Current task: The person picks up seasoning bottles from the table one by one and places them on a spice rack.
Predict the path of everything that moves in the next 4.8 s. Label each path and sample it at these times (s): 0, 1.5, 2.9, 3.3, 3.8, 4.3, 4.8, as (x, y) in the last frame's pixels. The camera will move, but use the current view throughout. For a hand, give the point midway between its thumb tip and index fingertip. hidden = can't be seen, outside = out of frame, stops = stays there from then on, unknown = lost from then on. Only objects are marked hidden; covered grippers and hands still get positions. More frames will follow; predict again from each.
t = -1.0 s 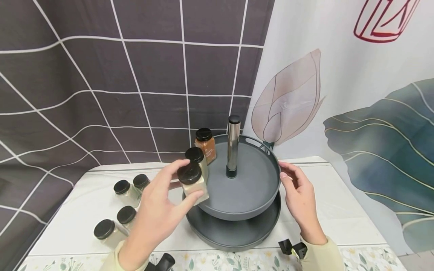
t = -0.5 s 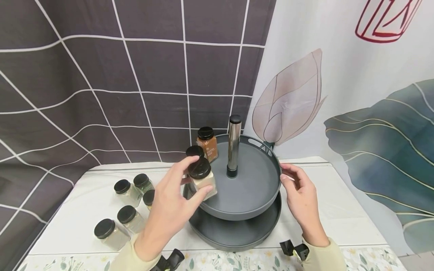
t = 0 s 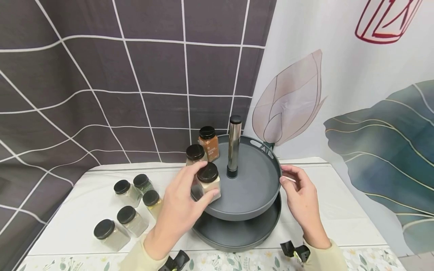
black-lidded jar of gray-beige powder: (112, 235) (112, 235) (111, 234) (111, 235) (111, 234) (110, 234) (103, 229)
left hand: (215, 177) (185, 182) (116, 224) (114, 229) (114, 231) (111, 230) (103, 226)

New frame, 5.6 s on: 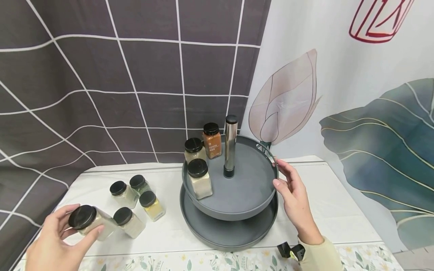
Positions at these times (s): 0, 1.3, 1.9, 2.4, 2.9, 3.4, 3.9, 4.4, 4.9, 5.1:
black-lidded jar of gray-beige powder: (92, 222) (137, 207) (160, 196) (178, 184) (196, 179) (202, 180) (205, 183) stops
left hand: (90, 221) (134, 202) (159, 191) (179, 178) (199, 172) (206, 174) (210, 176) (210, 176) (201, 180) (186, 182)
right hand: (280, 170) (282, 171) (284, 173) (284, 175) (285, 178) (285, 178) (285, 169) (282, 164) stops

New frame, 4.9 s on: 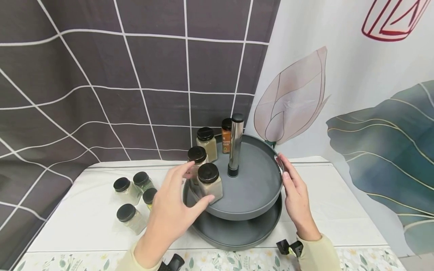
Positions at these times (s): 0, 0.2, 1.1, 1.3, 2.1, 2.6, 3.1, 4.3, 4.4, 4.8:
black-lidded labeled jar of white granules: (128, 191) (128, 191) (128, 191) (128, 191) (128, 191) (129, 189) (127, 191) (123, 192) (122, 191) (115, 187)
left hand: (206, 179) (190, 181) (125, 178) (120, 177) (125, 182) (130, 185) (129, 190) (122, 190) (121, 189) (115, 184)

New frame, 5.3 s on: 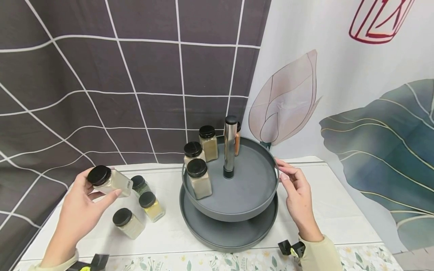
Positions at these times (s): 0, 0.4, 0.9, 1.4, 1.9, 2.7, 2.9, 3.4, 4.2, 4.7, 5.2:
black-lidded labeled jar of white granules: (110, 181) (115, 180) (131, 181) (159, 187) (179, 186) (200, 186) (203, 185) (208, 186) (208, 184) stops
left hand: (111, 183) (116, 182) (133, 182) (165, 187) (184, 186) (205, 183) (209, 183) (213, 184) (214, 183) (213, 181) (173, 179)

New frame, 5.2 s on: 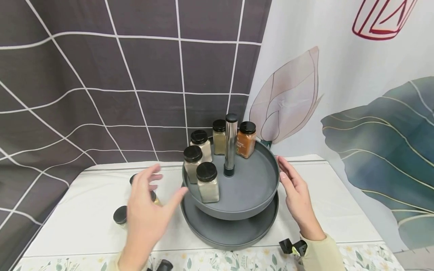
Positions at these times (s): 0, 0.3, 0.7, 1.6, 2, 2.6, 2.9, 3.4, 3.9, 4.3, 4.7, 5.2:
black-lidded jar of off-white seasoning: (121, 215) (121, 215) (121, 215) (129, 221) (129, 220) (129, 221) (129, 221) (128, 221) (127, 221) (126, 220) (126, 218) (126, 214)
left hand: (174, 177) (138, 178) (118, 187) (131, 218) (130, 220) (130, 219) (130, 219) (129, 219) (130, 218) (130, 219) (131, 217) (132, 213)

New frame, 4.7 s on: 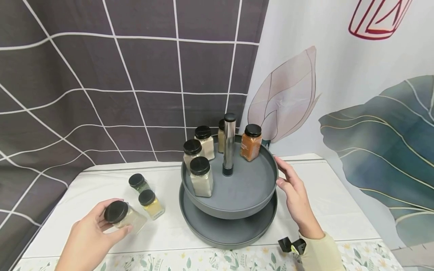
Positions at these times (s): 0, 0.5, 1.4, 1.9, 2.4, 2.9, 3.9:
black-lidded jar of off-white seasoning: (125, 216) (126, 212) (136, 206) (150, 200) (167, 194) (185, 184) (210, 178)
left hand: (130, 217) (131, 213) (138, 206) (151, 200) (167, 190) (185, 180) (214, 174)

